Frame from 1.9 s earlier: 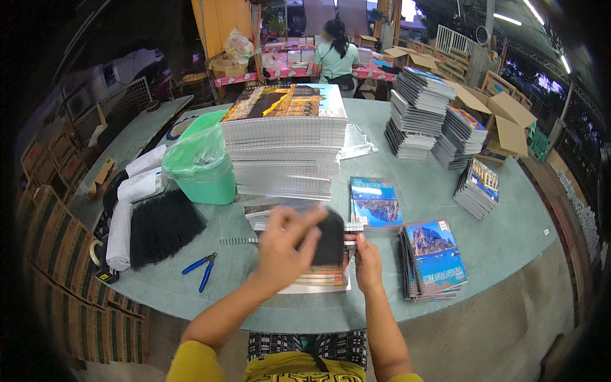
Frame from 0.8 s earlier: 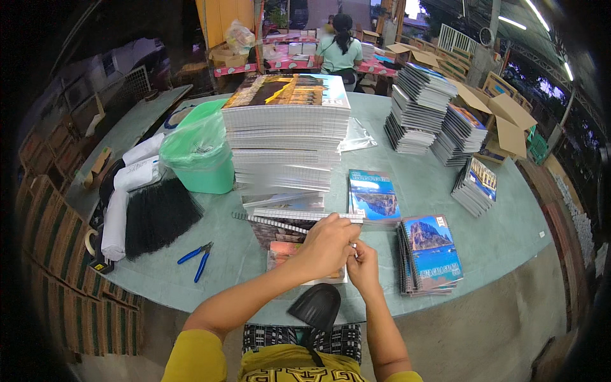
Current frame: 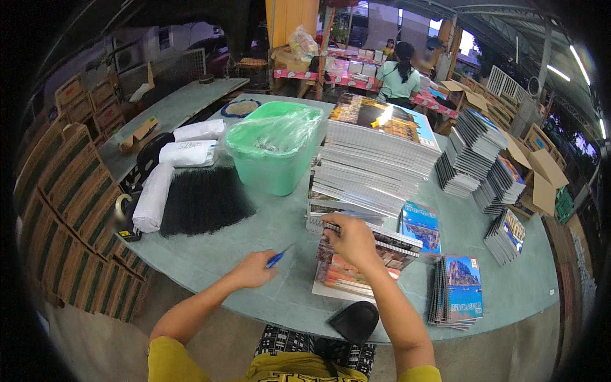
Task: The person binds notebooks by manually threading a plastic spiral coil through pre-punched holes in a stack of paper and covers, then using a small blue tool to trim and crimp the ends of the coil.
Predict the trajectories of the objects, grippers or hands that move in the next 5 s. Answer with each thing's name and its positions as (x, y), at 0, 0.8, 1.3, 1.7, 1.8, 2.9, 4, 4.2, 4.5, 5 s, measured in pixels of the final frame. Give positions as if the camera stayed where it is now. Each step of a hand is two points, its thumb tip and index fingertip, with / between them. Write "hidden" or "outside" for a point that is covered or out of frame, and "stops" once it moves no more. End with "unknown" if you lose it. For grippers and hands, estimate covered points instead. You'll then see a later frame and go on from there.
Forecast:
blue-handled cutters: (278, 258) (302, 248) (297, 259) (283, 242) (286, 224) (269, 238) (256, 241) stops
blue-covered notebook: (361, 249) (359, 251) (360, 251) (360, 252) (364, 251) (500, 241) (464, 286) stops
blue-covered notebook: hidden hidden hidden hidden hidden (364, 251) (364, 251) (365, 251) (365, 268) (367, 254)
black spiral coil: (363, 239) (362, 240) (369, 240) (369, 242) hidden hidden hidden (163, 192) (187, 230) (275, 260)
left hand: (274, 272)/(274, 261) (307, 264)/(309, 253) (308, 264)/(316, 260) (300, 252)/(304, 249) (304, 241)/(306, 239) (261, 244)/(254, 230) (160, 200)/(156, 202) (163, 187)/(161, 185) (197, 188)/(197, 183) (323, 247)/(319, 239)
right hand: (326, 234)/(326, 219) (333, 240)/(317, 226) (331, 236)/(334, 225) (326, 239)/(328, 232) (318, 250)/(318, 241) (496, 261)/(495, 244) (416, 238)/(434, 227) (347, 237)/(354, 216) (338, 269)/(335, 256) (328, 245)/(335, 237)

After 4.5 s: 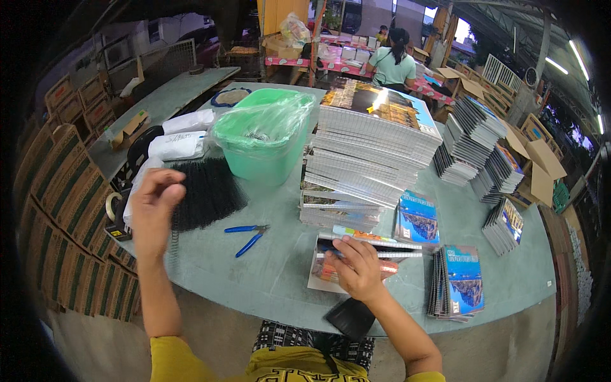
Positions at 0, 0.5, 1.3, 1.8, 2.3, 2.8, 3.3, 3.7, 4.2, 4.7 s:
black rubber pad: (351, 318) (351, 318) (351, 318) (351, 318) (351, 318) (320, 233) (297, 228) (328, 275) (348, 262) (350, 236)
blue-covered notebook: (363, 261) (365, 246) (365, 250) (366, 246) (367, 246) (358, 244) (354, 247) (350, 243) (356, 242) (364, 247)
black spiral coil: (175, 229) (269, 255) (278, 247) (285, 230) (300, 227) (302, 227) (305, 228) (307, 228) (315, 226) (332, 232)
left hand: (183, 184)/(184, 178) (318, 240)/(314, 232) (317, 233)/(310, 225) (301, 234)/(298, 225) (308, 222)/(302, 217) (318, 241)/(322, 222) (301, 235)/(303, 221) (326, 266)/(341, 253) (339, 256)/(355, 243) (340, 234)/(343, 216)
right hand: (335, 263)/(331, 250) (324, 238)/(331, 229) (326, 237)/(330, 230) (328, 237)/(333, 227) (330, 234)/(335, 225) (378, 243)/(382, 240) (367, 245)/(370, 246) (369, 245)/(371, 241) (369, 248)/(370, 240) (388, 245)/(390, 238)

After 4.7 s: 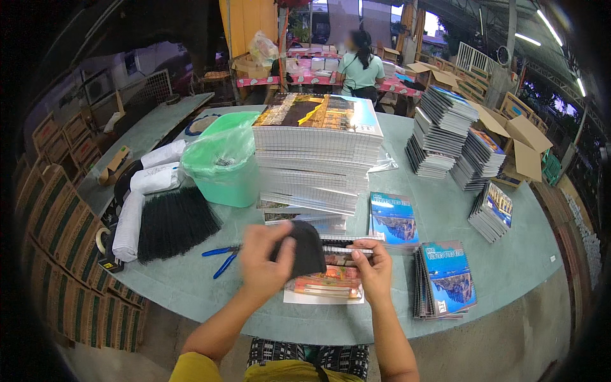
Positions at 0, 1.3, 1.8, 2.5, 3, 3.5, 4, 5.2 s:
black rubber pad: (301, 249) (334, 325) (325, 322) stops
blue-handled cutters: (223, 258) (223, 258) (223, 258) (223, 258) (223, 258) (223, 258) (235, 261) (267, 279)
blue-covered notebook: (336, 257) (324, 263) (330, 263) (327, 263) (313, 256) (331, 257) (305, 248) (317, 259)
black spiral coil: (286, 246) (298, 260) (308, 258) (312, 251) (305, 247) (326, 253) (309, 236) (331, 252)
left hand: (295, 248)/(295, 230) (338, 318)/(344, 303) (319, 268)/(320, 250) (343, 261)/(338, 252) (369, 270)/(370, 259) (308, 253)/(310, 236) (243, 269)/(234, 255) (275, 269)/(291, 277)
right hand: (354, 253)/(356, 246) (357, 261)/(346, 258) (349, 263)/(350, 255) (356, 263)/(356, 256) (361, 266)/(359, 256) (368, 262)/(372, 246) (284, 239)/(283, 225) (289, 250)/(294, 241)

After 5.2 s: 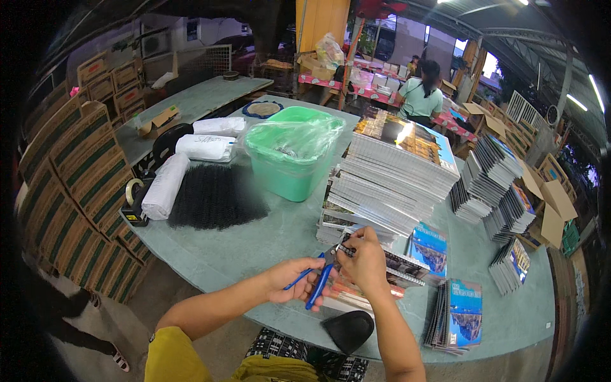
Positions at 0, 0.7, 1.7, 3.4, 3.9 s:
blue-handled cutters: (317, 277) (297, 196) (276, 243) (275, 249) (275, 249)
blue-covered notebook: (374, 268) (367, 276) (479, 316) (472, 316) (472, 316)
blue-covered notebook: (385, 259) (385, 259) (385, 259) (371, 265) (384, 270)
black spiral coil: (382, 265) (364, 273) (454, 309) (457, 313) (457, 313)
left hand: (326, 269)/(335, 280) (309, 196)/(303, 196) (277, 249)/(272, 234) (241, 196)/(247, 192) (338, 250)/(339, 241)
right hand: (340, 254)/(347, 247) (381, 286)/(387, 281) (455, 320)/(461, 314) (321, 250)/(331, 243) (349, 250)/(354, 242)

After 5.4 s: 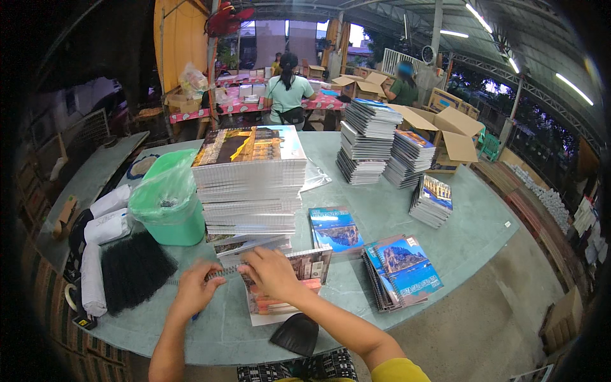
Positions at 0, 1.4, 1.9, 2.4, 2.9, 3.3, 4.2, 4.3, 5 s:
black rubber pad: (296, 334) (229, 273) (243, 271) (270, 286) (292, 297) (300, 275) (296, 331) stops
blue-covered notebook: (289, 268) (278, 278) (288, 274) (297, 280) (272, 272) (278, 282) (267, 281) (268, 280) (275, 266)
black spiral coil: (210, 276) hidden hidden (218, 269) (258, 259) (240, 275) (255, 279) (258, 275) (266, 255)
left hand: (225, 280)/(220, 273) (233, 277)/(227, 260) (235, 263)/(228, 247) (264, 273)/(262, 258) (292, 285)/(291, 274) (296, 264)/(294, 248) (319, 282)/(322, 271) (320, 282)/(321, 270) (197, 310)/(193, 295)
right hand: (243, 269)/(244, 255) (282, 273)/(284, 268) (316, 267)/(319, 263) (309, 271)/(309, 268) (323, 258)/(308, 264) (329, 258)/(309, 268) (315, 280)/(307, 276) (316, 282)/(308, 277) (263, 266)/(260, 251)

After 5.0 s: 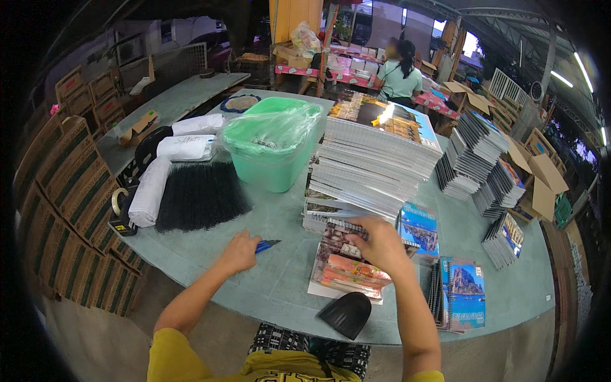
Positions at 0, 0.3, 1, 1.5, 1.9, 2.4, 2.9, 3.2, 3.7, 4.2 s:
blue-handled cutters: (264, 245) (307, 248) (312, 246) (276, 176) (257, 179) (261, 230) (262, 233) (265, 235) (263, 236) (255, 237)
blue-covered notebook: (358, 244) (350, 244) (360, 252) (345, 253) (371, 255) (472, 290) (469, 295) (473, 291) stops
bunch of unbound notebooks: (418, 229) (418, 229) (418, 229) (418, 229) (418, 229) (418, 229) (418, 229) (418, 229) (420, 231) (459, 208)
black spiral coil: (356, 229) (359, 236) (370, 243) (362, 247) (357, 250) (442, 283) (448, 297) (453, 293) stops
left hand: (254, 256)/(256, 240) (314, 257)/(316, 252) (316, 257)/(308, 246) (289, 181)/(280, 176) (265, 187)/(259, 177) (260, 236)/(253, 224) (262, 240)/(255, 227) (265, 243)/(257, 229) (263, 244)/(255, 230) (267, 251)/(263, 240)
right hand: (351, 240)/(355, 224) (331, 231)/(322, 217) (334, 235)/(339, 228) (356, 252)/(363, 244) (359, 256)/(360, 251) (495, 290)/(497, 281) (486, 291)/(489, 282) (396, 255)/(393, 239) (406, 255)/(397, 243) (489, 228)/(495, 211)

